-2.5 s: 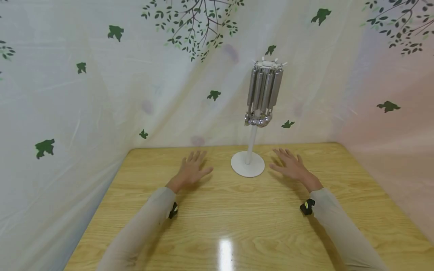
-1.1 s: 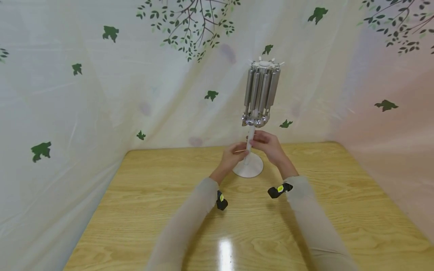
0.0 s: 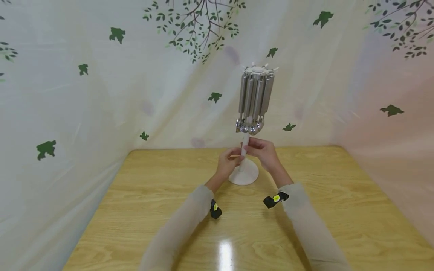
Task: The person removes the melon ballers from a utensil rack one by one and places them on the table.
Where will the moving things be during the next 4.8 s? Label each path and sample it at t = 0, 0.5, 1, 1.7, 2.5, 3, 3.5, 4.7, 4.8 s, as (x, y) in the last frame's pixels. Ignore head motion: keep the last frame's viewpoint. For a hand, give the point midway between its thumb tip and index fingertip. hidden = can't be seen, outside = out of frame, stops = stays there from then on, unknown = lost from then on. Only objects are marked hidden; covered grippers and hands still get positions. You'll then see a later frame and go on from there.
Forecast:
white utensil rack: (246, 137) (240, 143) stops
steel melon baller: (248, 105) (239, 110) (240, 110) (240, 112) (241, 111) (241, 112) (242, 111) (238, 109) (235, 110)
small steel melon baller: (242, 102) (234, 107) stops
steel melon baller: (258, 105) (250, 111) stops
left hand: (244, 154) (238, 159) (236, 160) (234, 157) (230, 114) (239, 108) (241, 108) (236, 106) (234, 107)
right hand: (245, 144) (239, 150) stops

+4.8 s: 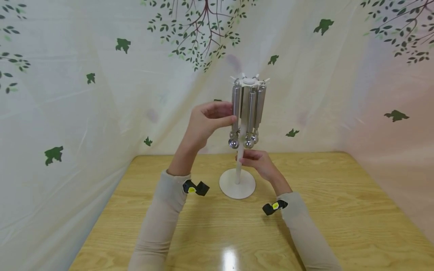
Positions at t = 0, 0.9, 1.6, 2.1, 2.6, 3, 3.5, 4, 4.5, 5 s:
steel melon baller: (236, 115) (205, 151) (202, 175) (202, 178) stops
left hand: (234, 113) (205, 147) (204, 169) (203, 171) (203, 175) (204, 175) (206, 175) (206, 175) (204, 173) (211, 142)

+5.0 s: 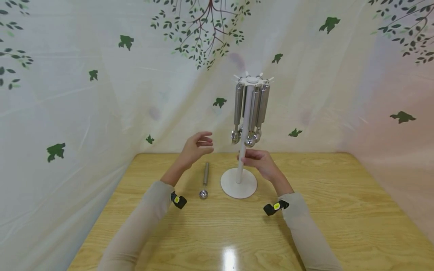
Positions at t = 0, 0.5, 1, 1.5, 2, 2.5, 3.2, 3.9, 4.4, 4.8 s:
small steel melon baller: (237, 113) (237, 113) (238, 113) (238, 113) (238, 113) (236, 112) (221, 119) (201, 145) (193, 166) (193, 175)
left hand: (213, 141) (229, 108) (236, 105) (238, 105) (238, 104) (236, 102) (222, 111) (201, 137) (195, 157) (195, 164)

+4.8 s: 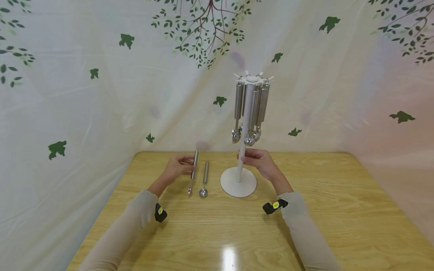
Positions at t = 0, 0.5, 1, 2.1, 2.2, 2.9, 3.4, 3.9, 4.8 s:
left hand: (195, 163) (197, 166) (197, 168) (198, 171) (198, 171) (201, 155) (218, 125) (232, 104) (238, 104)

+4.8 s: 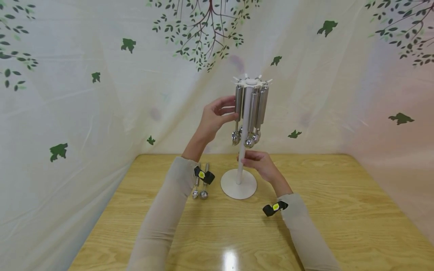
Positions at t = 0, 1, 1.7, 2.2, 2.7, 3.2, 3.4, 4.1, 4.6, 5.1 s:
large oval steel melon baller: (238, 114) (237, 114) (233, 112) (220, 121) (204, 135) (193, 156) (191, 162) (187, 177) (187, 179) (188, 181)
left hand: (238, 106) (238, 105) (233, 103) (221, 112) (204, 127) (194, 147) (193, 154) (189, 166) (189, 169) (191, 174)

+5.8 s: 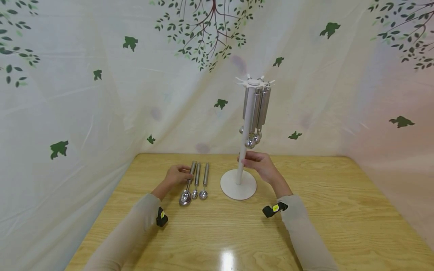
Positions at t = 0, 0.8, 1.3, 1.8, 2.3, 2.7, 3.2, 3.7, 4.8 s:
steel melon baller: (255, 118) (255, 118) (255, 118) (255, 118) (255, 118) (255, 118) (254, 118) (256, 118) (241, 122)
left hand: (193, 173) (191, 166) (203, 146) (231, 125) (252, 115) (255, 114) (255, 113) (256, 112) (240, 116)

